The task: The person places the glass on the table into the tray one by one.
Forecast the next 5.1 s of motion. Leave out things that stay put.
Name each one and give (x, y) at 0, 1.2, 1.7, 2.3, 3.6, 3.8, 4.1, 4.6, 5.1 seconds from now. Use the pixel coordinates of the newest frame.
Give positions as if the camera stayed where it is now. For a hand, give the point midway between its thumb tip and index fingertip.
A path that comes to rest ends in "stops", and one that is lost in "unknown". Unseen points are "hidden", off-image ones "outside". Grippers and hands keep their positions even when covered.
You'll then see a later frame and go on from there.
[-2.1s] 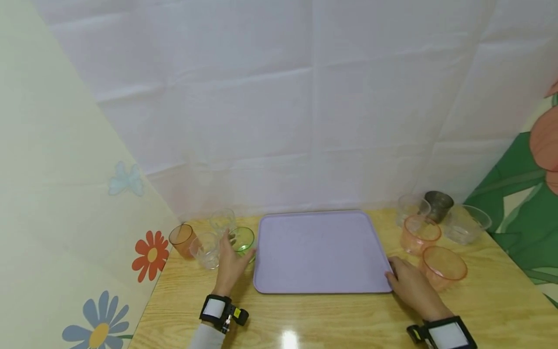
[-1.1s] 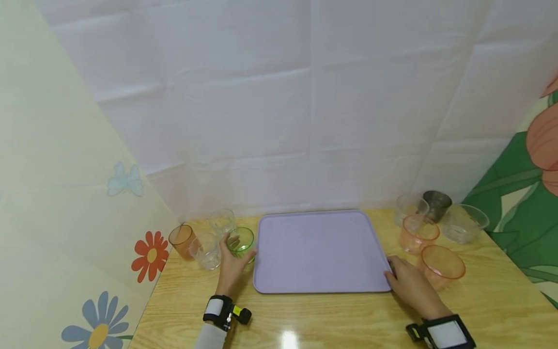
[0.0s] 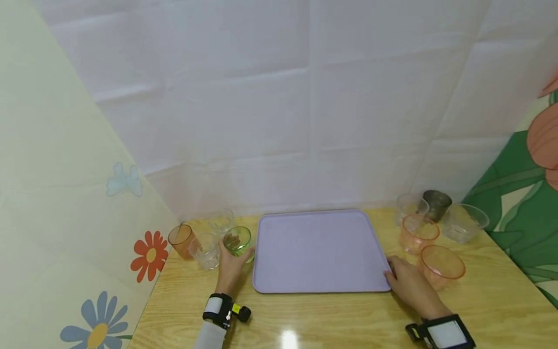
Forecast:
green translucent glass: (238, 242) (241, 237) (243, 235) (248, 231) (259, 224) (261, 223) (263, 223) (267, 221) (267, 219)
left hand: (253, 241) (256, 236) (258, 234) (263, 230) (273, 223) (275, 223) (278, 222) (281, 220) (281, 218)

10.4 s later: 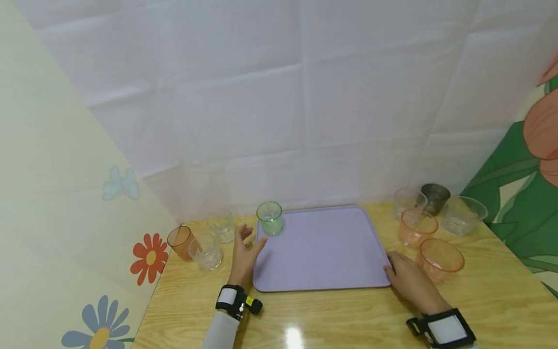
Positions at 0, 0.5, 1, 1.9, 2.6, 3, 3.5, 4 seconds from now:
left hand: (266, 231) (264, 239) (259, 246) (249, 263) (230, 267) (221, 267) (213, 259) (213, 253)

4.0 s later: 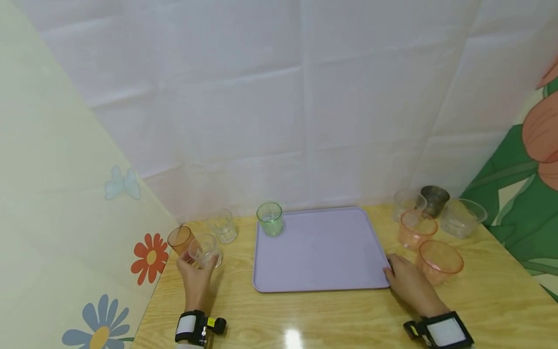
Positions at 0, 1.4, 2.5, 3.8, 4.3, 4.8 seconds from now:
clear glass: (206, 251) (206, 254) (210, 253) (225, 242) (234, 239) (241, 237)
left hand: (214, 253) (218, 249) (222, 248) (239, 239) (248, 236) (255, 234)

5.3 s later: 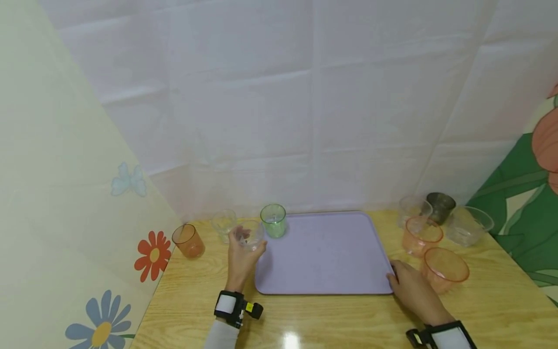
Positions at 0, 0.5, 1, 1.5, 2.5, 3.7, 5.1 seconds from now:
clear glass: (251, 237) (255, 237) (263, 238) (267, 239) (272, 241) (272, 242) (272, 246)
left hand: (265, 235) (270, 234) (277, 236) (281, 238) (285, 239) (285, 239) (272, 246)

